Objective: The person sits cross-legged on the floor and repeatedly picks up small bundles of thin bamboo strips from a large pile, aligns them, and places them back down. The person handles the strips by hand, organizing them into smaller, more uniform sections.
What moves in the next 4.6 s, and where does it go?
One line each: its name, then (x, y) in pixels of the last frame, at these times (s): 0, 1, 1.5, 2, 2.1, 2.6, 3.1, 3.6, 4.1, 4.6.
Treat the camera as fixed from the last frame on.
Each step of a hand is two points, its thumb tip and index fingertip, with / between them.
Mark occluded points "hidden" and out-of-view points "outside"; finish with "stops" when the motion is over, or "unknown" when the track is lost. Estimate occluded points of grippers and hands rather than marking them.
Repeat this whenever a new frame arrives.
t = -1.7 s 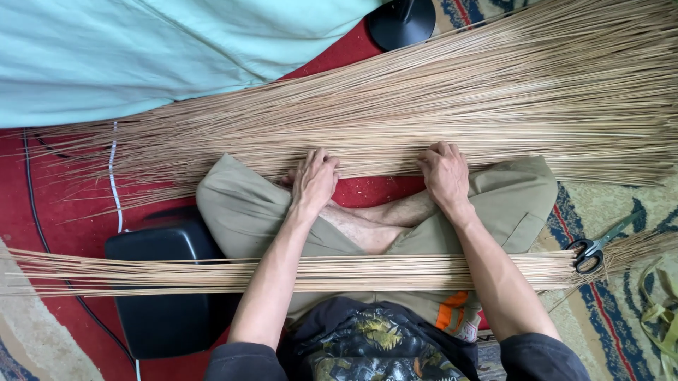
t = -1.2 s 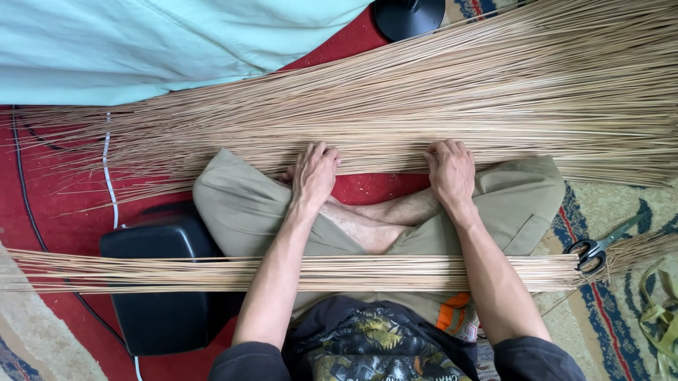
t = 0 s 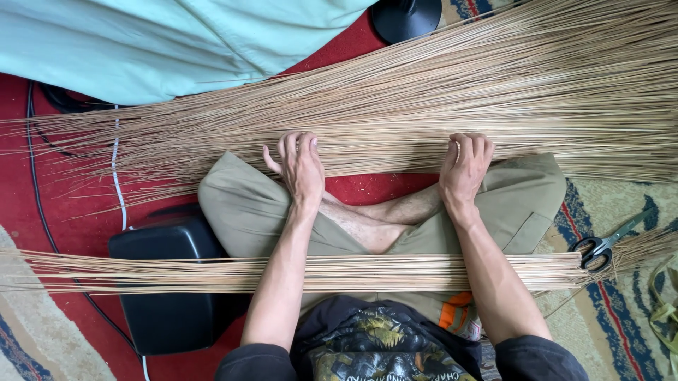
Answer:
single thin bamboo strip: (344, 132) (326, 164) (306, 207) (312, 237) (313, 243) (318, 251) (324, 245) (326, 248) (325, 251) (321, 258)
left hand: (315, 139)/(314, 139) (278, 163)/(280, 158) (259, 206)/(260, 200) (319, 243)/(317, 234) (341, 252)/(339, 240) (356, 253)/(360, 248) (350, 254)/(353, 249) (351, 253)/(355, 249) (357, 257)/(362, 255) (363, 261)/(368, 263)
right hand: (454, 141)/(452, 138) (452, 166)/(456, 164) (454, 204)/(446, 210) (425, 241)/(428, 236) (413, 246)/(417, 241) (432, 240)/(446, 230) (445, 248)/(449, 238) (449, 241)/(448, 239) (450, 237)/(445, 237) (440, 226)/(433, 228)

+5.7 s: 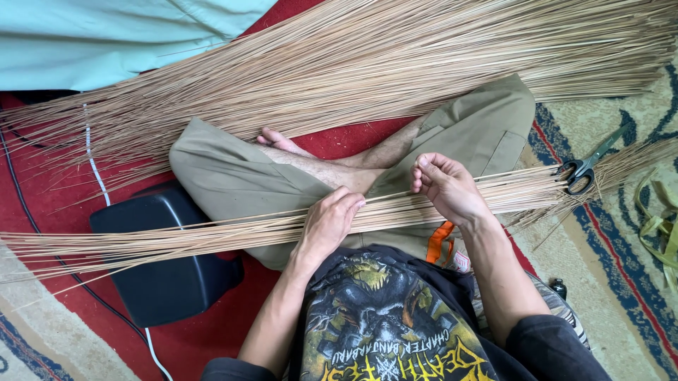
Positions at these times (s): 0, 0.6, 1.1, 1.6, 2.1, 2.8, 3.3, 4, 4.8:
left hand: (363, 205)/(366, 203) (363, 207)/(367, 205) (362, 205)/(366, 203) (363, 205)/(367, 203) (363, 206)/(368, 204) (362, 207)/(365, 206) (359, 207)/(364, 205) (347, 189)/(349, 190) (319, 144)/(321, 151)
right hand: (419, 159)/(414, 163) (420, 157)/(416, 159) (404, 211)/(400, 191) (398, 201)/(395, 195) (394, 185)/(392, 180) (392, 144)/(396, 140) (403, 139)/(407, 134) (409, 145)/(413, 141) (367, 140)/(364, 137)

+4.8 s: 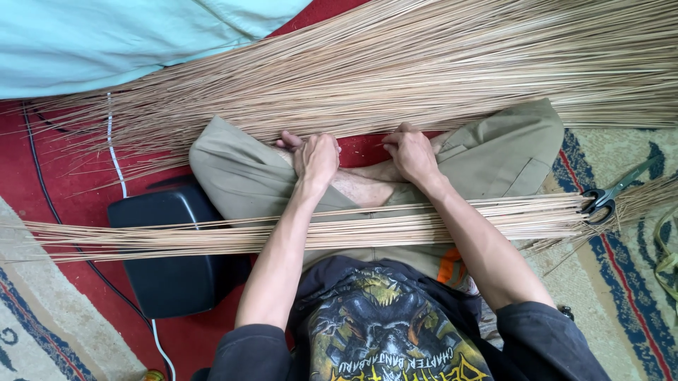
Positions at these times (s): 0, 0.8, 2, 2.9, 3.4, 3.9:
single thin bamboo strip: hidden hidden hidden hidden (366, 126) (342, 190)
left hand: (337, 146)/(337, 153) (341, 157)/(337, 154) (337, 136)/(335, 129) (345, 121)/(345, 120) (332, 137)/(344, 131) (287, 201)/(290, 194)
right hand: (386, 146)/(383, 143) (383, 152)/(397, 153) (398, 124)/(398, 115) (399, 111)/(404, 111) (457, 118)/(463, 118) (496, 185)/(495, 182)

